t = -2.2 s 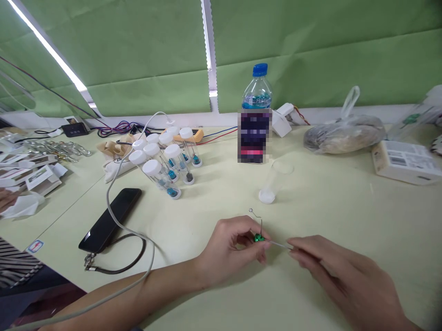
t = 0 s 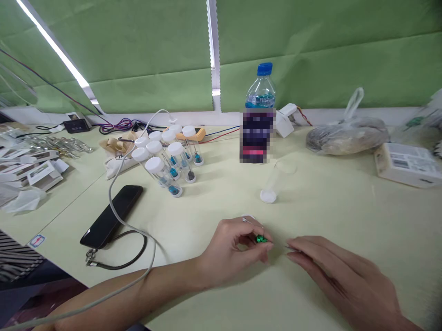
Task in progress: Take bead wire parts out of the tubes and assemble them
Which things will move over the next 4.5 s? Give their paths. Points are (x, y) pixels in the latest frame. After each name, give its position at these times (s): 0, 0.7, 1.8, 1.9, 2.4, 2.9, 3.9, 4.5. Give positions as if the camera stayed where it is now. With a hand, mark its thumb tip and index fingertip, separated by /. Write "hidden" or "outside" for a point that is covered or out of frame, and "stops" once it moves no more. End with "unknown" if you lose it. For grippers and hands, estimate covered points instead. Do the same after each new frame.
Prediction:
right hand: (300, 255)/(290, 251) (305, 253)/(288, 254) (311, 257)/(291, 246) (307, 256)/(290, 250) (314, 253)/(294, 245) (305, 255)/(285, 248) (299, 250)/(287, 240) (315, 252)/(291, 242)

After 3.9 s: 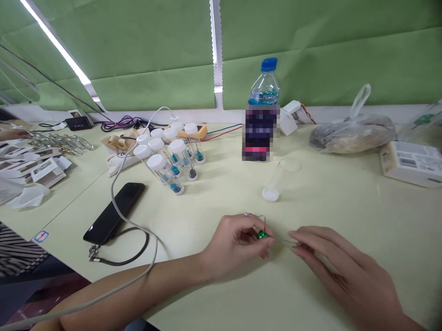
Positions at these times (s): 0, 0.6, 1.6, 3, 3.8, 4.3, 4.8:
green metal fitting with bent wire: (262, 234) (268, 239) (265, 240) (255, 218) (282, 256) (281, 255) (270, 235)
small silver hex key: (286, 241) (288, 242) (286, 246) (304, 226) (395, 221) (319, 239) (323, 250)
black knob screw: hidden hidden hidden hidden (388, 289) (381, 281) (376, 274)
left hand: (277, 244)/(275, 243) (283, 250)/(275, 245) (280, 250)/(277, 249) (263, 218)/(265, 211) (296, 273)/(289, 259) (292, 268)/(287, 258) (272, 232)/(272, 230)
right hand: (302, 249)/(290, 239) (319, 251)/(295, 241) (308, 255)/(282, 238) (320, 232)/(305, 221) (389, 197)/(369, 205) (310, 236)/(303, 228) (362, 238)/(368, 249)

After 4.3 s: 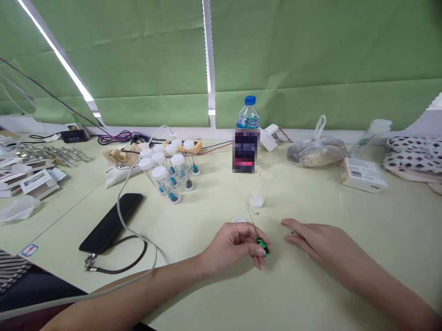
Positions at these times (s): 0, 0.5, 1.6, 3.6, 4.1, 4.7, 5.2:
green metal fitting with bent wire: (262, 246) (254, 230) (257, 235) (263, 249) (264, 252) (270, 251) (269, 248)
black knob screw: (331, 257) (330, 255) (276, 242) hidden hidden (283, 258) (280, 252)
left hand: (270, 253)/(268, 249) (255, 226)/(256, 227) (258, 238)/(256, 231) (265, 256)/(259, 245) (266, 257)/(260, 248) (271, 257)/(263, 247) (272, 255)/(263, 244)
right hand: (289, 234)/(283, 229) (323, 231)/(330, 241) (277, 247)/(274, 253) unknown

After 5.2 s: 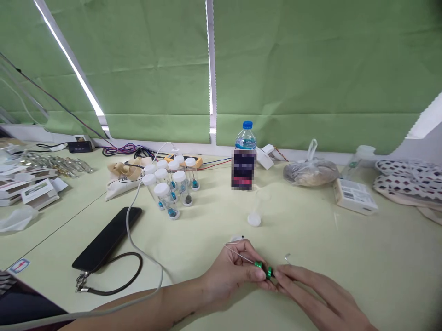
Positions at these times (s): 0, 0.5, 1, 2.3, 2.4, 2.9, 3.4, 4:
left hand: (267, 277)/(259, 265) (267, 275)/(258, 264) (267, 275)/(258, 263) (266, 270)/(257, 260) (267, 269)/(257, 259) (267, 272)/(259, 258) (270, 279)/(259, 261) (267, 288)/(261, 265)
right hand: (306, 300)/(280, 281) (294, 295)/(273, 277) (291, 287)/(274, 274) (288, 280)/(273, 262) (288, 279)/(273, 262) (289, 277)/(276, 266) (284, 283)/(277, 273) (275, 272)/(276, 273)

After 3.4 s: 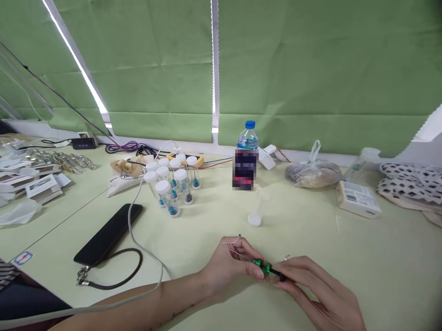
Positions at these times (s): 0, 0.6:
left hand: (269, 280)/(259, 261) (266, 289)/(260, 266)
right hand: (284, 284)/(276, 274) (274, 273)/(275, 274)

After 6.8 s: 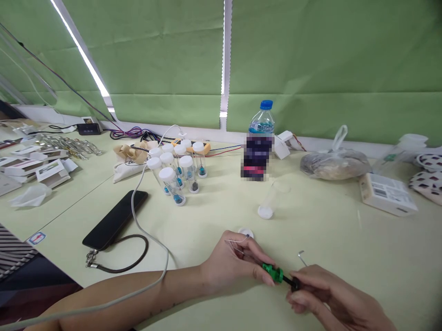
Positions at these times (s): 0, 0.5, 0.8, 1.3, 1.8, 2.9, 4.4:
green metal fitting with bent wire: (273, 273) (274, 276) (275, 276) (266, 254) (270, 264) (270, 264) (269, 259)
black knob screw: hidden hidden hidden (284, 263) (289, 274) (289, 275) (287, 267)
left hand: (278, 290)/(271, 266) (278, 297)/(273, 270) (278, 293)/(273, 269) (271, 265)/(263, 248) (275, 277)/(268, 257) (274, 276)/(266, 257) (274, 273)/(266, 254)

